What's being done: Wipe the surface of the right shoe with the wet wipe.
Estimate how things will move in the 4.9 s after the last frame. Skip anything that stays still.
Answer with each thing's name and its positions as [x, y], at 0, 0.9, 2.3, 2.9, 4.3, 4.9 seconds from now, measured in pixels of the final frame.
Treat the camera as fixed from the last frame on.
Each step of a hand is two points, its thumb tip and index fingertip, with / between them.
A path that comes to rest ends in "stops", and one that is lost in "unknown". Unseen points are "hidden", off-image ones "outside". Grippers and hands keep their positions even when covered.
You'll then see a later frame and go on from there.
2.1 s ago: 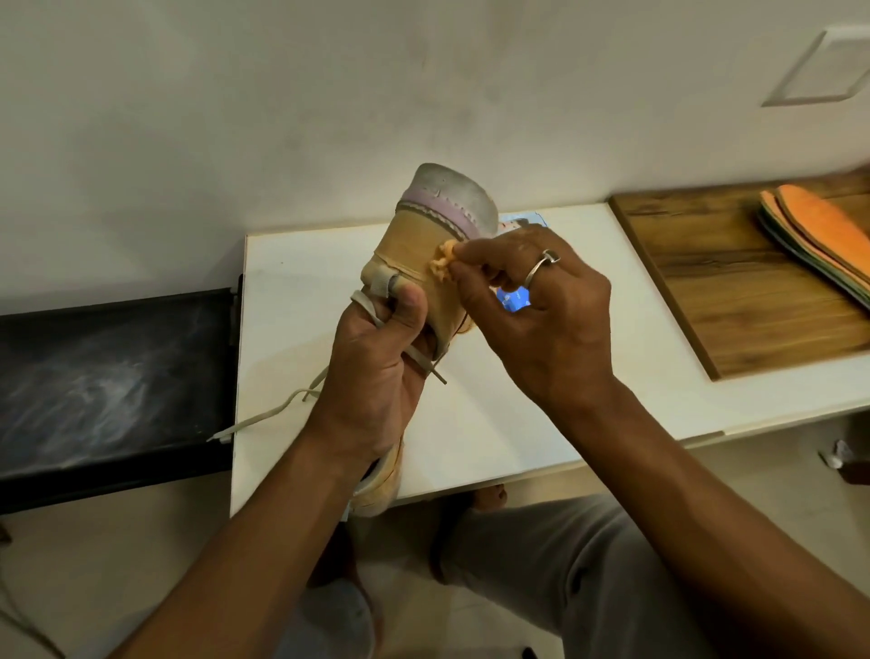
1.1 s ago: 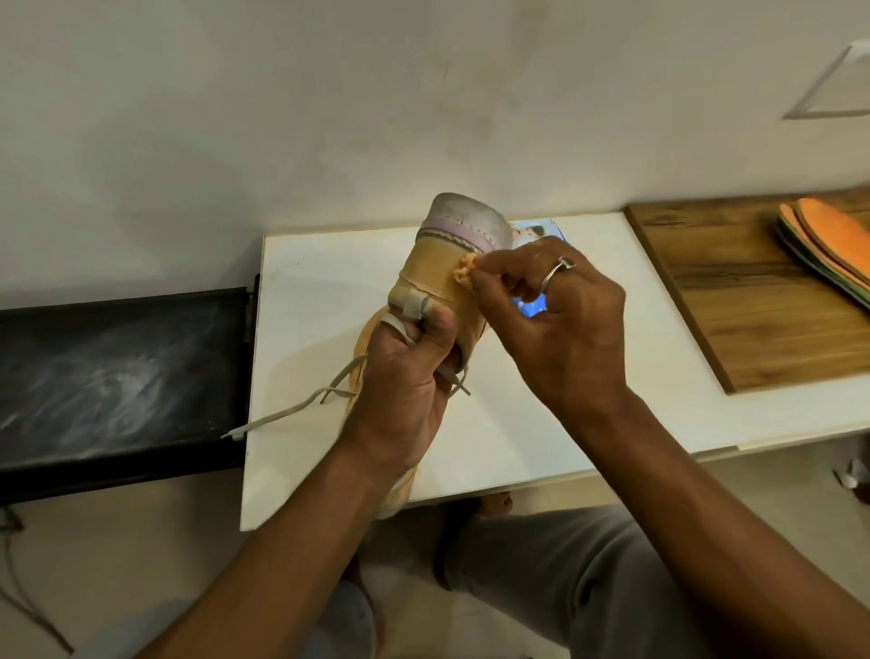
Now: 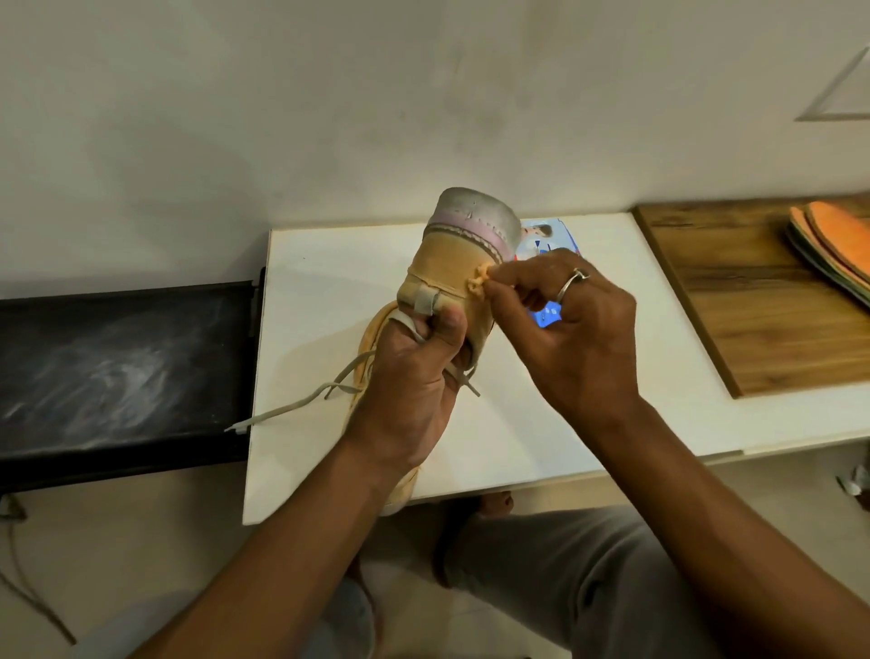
tan sneaker with grey sole: [455, 272] [467, 270] [464, 270] [450, 278] [425, 296] [409, 293]
crumpled orange-stained wet wipe: [478, 280] [458, 289] [450, 298] [496, 261] [430, 315] [406, 308]
left hand: [452, 305]/[462, 277] [482, 315]/[485, 305] [477, 317]/[484, 317] [447, 295]/[464, 285] [443, 347]/[441, 297] [441, 349]/[444, 312]
right hand: [495, 282]/[495, 270] [474, 293]/[471, 285] [465, 298]/[460, 299] [513, 259]/[508, 251] [443, 309]/[436, 301] [419, 298]/[411, 292]

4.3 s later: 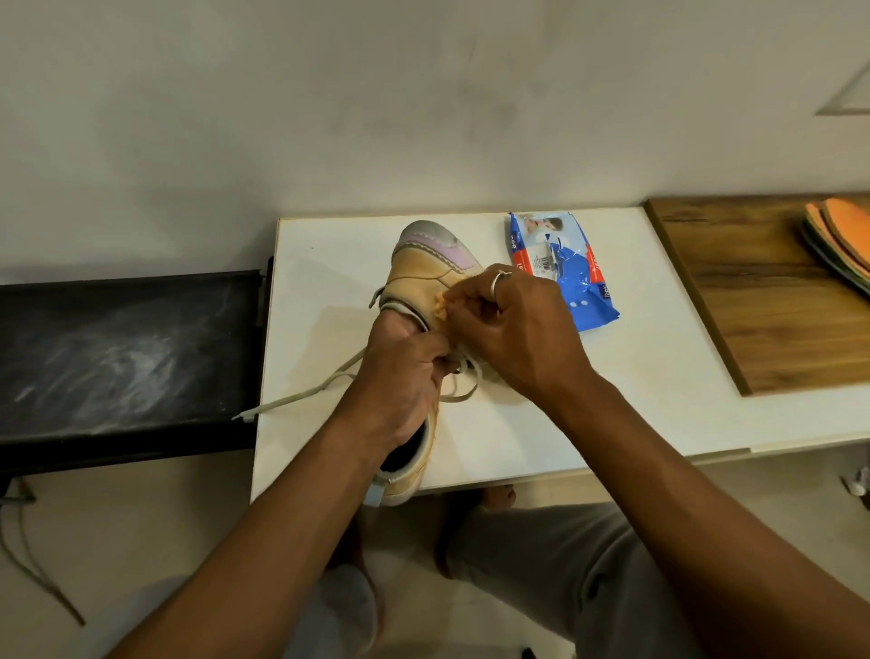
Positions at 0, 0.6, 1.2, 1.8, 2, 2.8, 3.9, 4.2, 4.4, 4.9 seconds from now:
tan sneaker with grey sole: [435, 288] [419, 285] [470, 345] [433, 297] [429, 293] [426, 292] [438, 302] [448, 309] [451, 308] [438, 307]
crumpled orange-stained wet wipe: [440, 307] [416, 300] [395, 297] [434, 329] [441, 300] [439, 300] [449, 331] [473, 297] [475, 300] [449, 310]
left hand: [453, 339]/[451, 289] [450, 342]/[454, 305] [454, 343]/[454, 329] [458, 348]/[467, 301] [461, 343]/[463, 301] [460, 342]/[460, 299] [475, 349]/[461, 301] [467, 348]/[448, 304] [461, 325]/[449, 301] [461, 323]/[447, 297]
right hand: [454, 301]/[447, 293] [431, 290]/[422, 284] [415, 277]/[401, 280] [444, 332]/[436, 315] [450, 297]/[445, 288] [454, 293]/[446, 288] [465, 323]/[454, 319] [490, 290]/[478, 280] [489, 295]/[476, 281] [467, 304]/[453, 296]

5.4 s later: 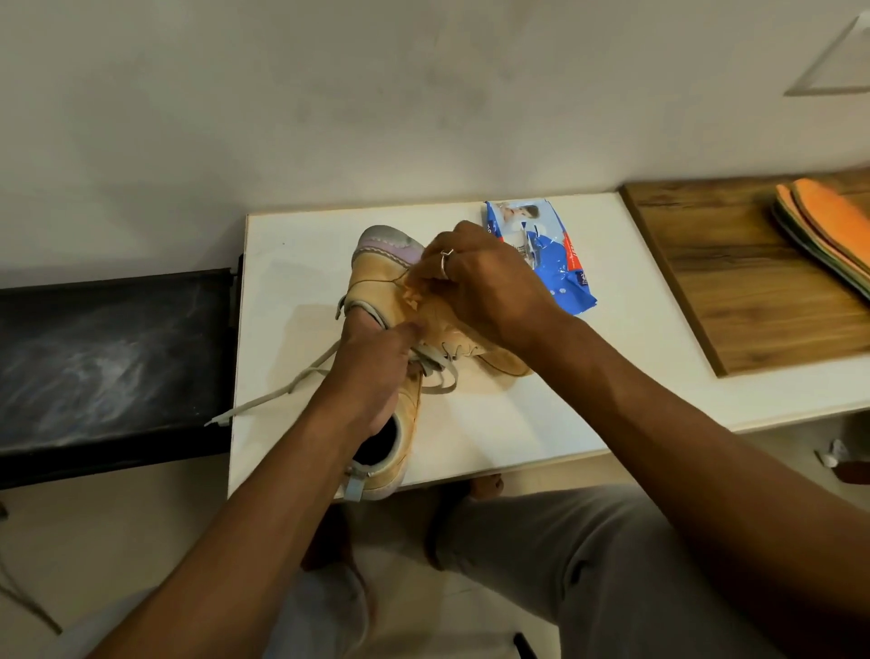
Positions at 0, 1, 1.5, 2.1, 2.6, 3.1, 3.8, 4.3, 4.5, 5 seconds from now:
crumpled orange-stained wet wipe: [409, 289] [442, 314] [447, 312] [434, 309] [410, 297] [430, 302] [439, 308] [434, 347] [405, 331] [412, 362]
left hand: [427, 317]/[414, 286] [421, 322]/[411, 297] [423, 321]/[411, 293] [428, 319]/[414, 296] [427, 317]/[413, 290] [429, 319]/[424, 295] [429, 321]/[421, 297] [370, 276]/[407, 284] stops
right hand: [429, 283]/[410, 275] [455, 307]/[438, 299] [459, 306]/[442, 300] [452, 304]/[434, 298] [431, 289]/[408, 281] [443, 300]/[425, 291] [453, 316]/[436, 305] [444, 336]/[428, 331] [424, 329]/[407, 321] [418, 356]/[408, 347]

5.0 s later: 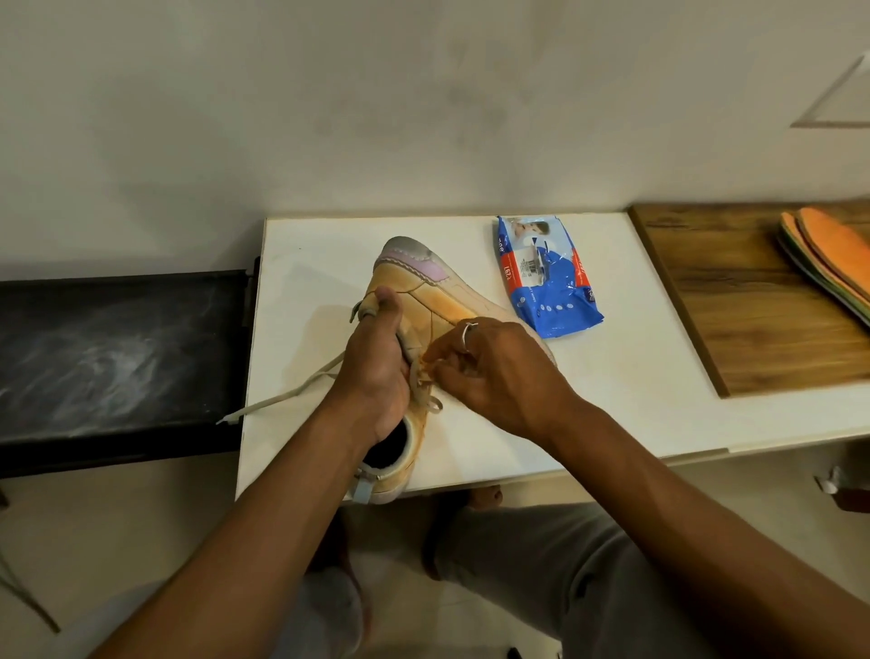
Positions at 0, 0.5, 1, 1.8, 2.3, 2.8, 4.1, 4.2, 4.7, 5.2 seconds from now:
tan sneaker with grey sole: [435, 310] [438, 307] [438, 313] [441, 317] [435, 312] [418, 298] stops
crumpled orange-stained wet wipe: [426, 368] [411, 364] [443, 355] [469, 347] [443, 345] [411, 313] [421, 322] [412, 311] [410, 334] [418, 310]
left hand: [389, 285]/[427, 293] [390, 284]/[430, 292] [391, 285]/[420, 291] [392, 285]/[419, 290] [392, 285]/[429, 295] [356, 282]/[421, 288] stops
right hand: [432, 362]/[422, 354] [421, 358]/[410, 353] [450, 349]/[446, 342] [477, 338]/[481, 339] [450, 340]/[446, 340] [416, 304]/[413, 288] [422, 322]/[422, 317] [417, 307]/[415, 299] [415, 328]/[416, 325] [422, 302]/[422, 298]

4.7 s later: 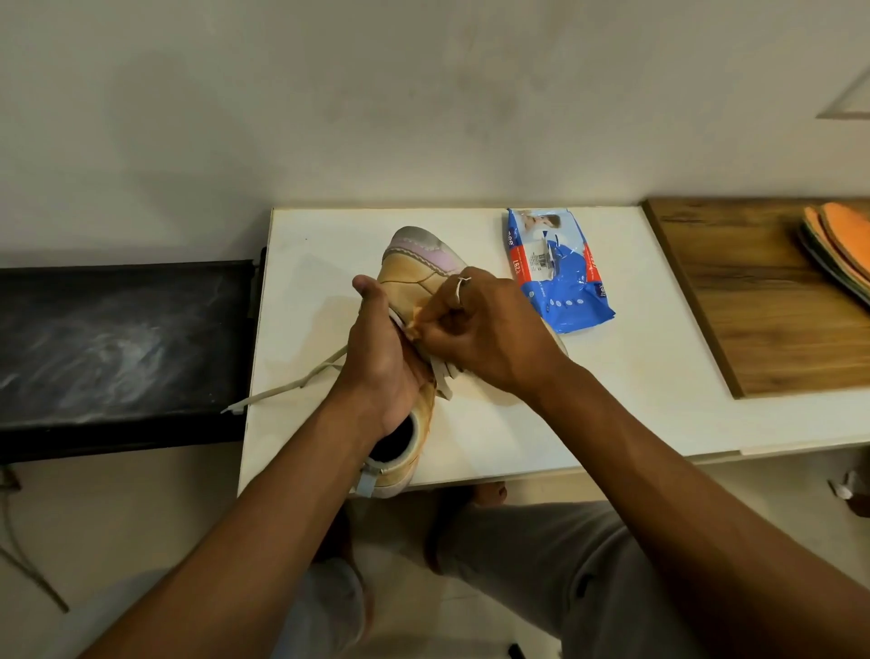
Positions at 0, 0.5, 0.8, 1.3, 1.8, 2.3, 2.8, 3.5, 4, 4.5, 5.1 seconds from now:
tan sneaker with grey sole: [423, 292] [418, 288] [424, 289] [412, 296] [407, 273] [453, 347] [419, 293] [417, 289] [441, 302] [465, 296] [464, 294]
crumpled orange-stained wet wipe: [413, 327] [422, 303] [430, 311] [413, 285] [390, 306] [369, 298] [419, 316] [414, 323] [466, 304] [517, 321] [518, 310]
left hand: [359, 274]/[430, 284] [358, 275]/[429, 281] [411, 287]/[448, 305] [432, 350]/[446, 303] [428, 340]/[444, 309] [430, 346]/[428, 319] [437, 356]/[448, 314] [440, 360]/[455, 307] [459, 347]/[449, 334] [486, 318]/[474, 332] [483, 311]/[481, 289]
right hand: [418, 322]/[419, 318] [426, 295]/[426, 291] [437, 303]/[436, 302] [421, 277]/[415, 273] [401, 296]/[396, 290] [375, 274]/[374, 285] [427, 318]/[422, 307] [424, 316]/[418, 309] [478, 295]/[470, 291] [523, 320]/[520, 317] [531, 312]/[526, 295]

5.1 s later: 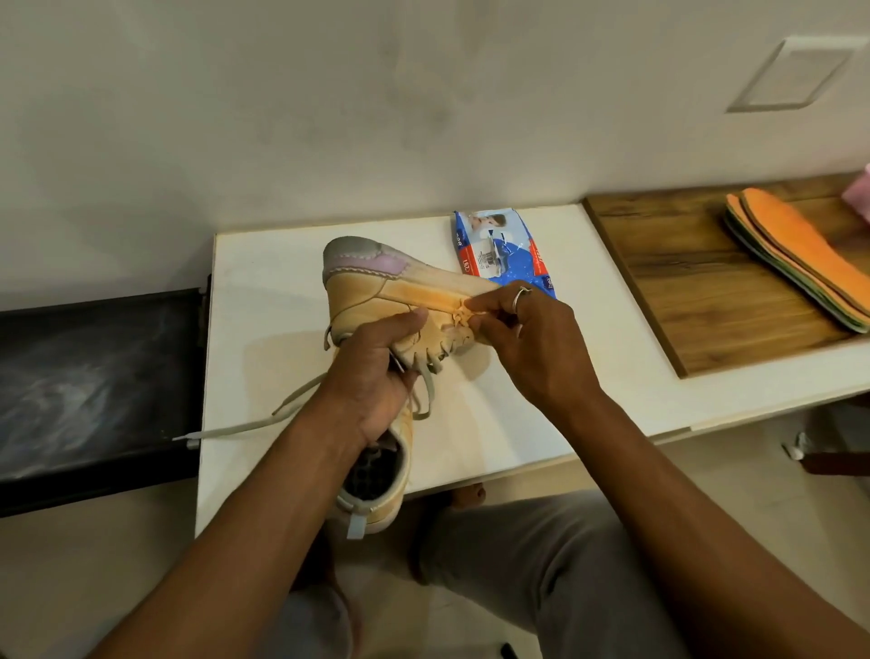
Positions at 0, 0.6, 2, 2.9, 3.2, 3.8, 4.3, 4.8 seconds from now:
tan sneaker with grey sole: [408, 304] [377, 305] [377, 306] [374, 309] [384, 309] [373, 311] [388, 305] [403, 292]
crumpled orange-stained wet wipe: [464, 315] [386, 296] [393, 298] [390, 300] [423, 303] [388, 301] [440, 290] [496, 261]
left hand: [428, 320]/[424, 298] [424, 344]/[424, 323] [416, 345]/[415, 338] [416, 348]/[416, 342] [423, 343]/[425, 339] [418, 347]/[418, 342] [413, 328]/[408, 307] [411, 311]/[407, 279]
right hand: [476, 316]/[470, 300] [401, 293]/[396, 286] [405, 292]/[401, 296] [399, 291]/[399, 297] [433, 292]/[435, 307] [398, 291]/[398, 299] [450, 284]/[451, 289] [508, 260]/[509, 261]

